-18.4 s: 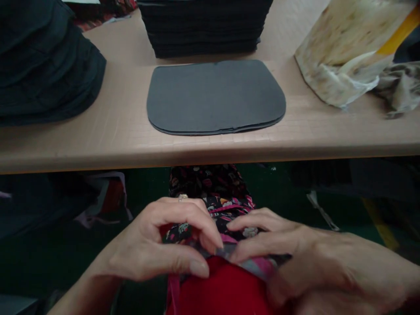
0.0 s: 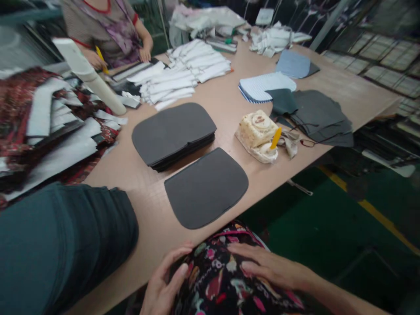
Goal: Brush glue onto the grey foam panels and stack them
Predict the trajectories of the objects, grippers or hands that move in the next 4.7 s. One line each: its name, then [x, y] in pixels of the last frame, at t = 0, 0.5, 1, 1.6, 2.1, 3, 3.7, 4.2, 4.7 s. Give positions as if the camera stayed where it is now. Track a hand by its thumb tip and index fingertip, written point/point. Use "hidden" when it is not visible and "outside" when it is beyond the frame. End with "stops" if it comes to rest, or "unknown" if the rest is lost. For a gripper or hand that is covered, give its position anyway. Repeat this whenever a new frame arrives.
dark green fabric panel: [28, 249] [28, 249] [28, 249] [28, 249] [28, 249] [28, 249] outside outside outside
right hand: [243, 270]/[228, 257] [252, 239]/[238, 236] [208, 190]/[205, 192] [208, 125]/[207, 118] [186, 146]/[179, 136] unknown

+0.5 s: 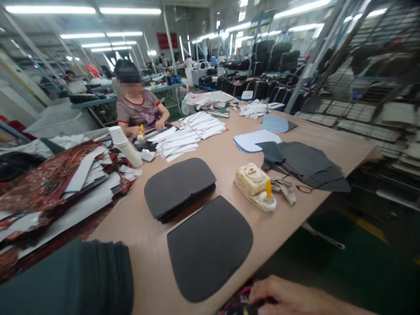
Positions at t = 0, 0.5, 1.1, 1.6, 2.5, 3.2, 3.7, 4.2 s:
right hand: [257, 313]/[244, 310] [212, 245]/[209, 247] [207, 179]/[206, 172] [190, 197]/[184, 188] unknown

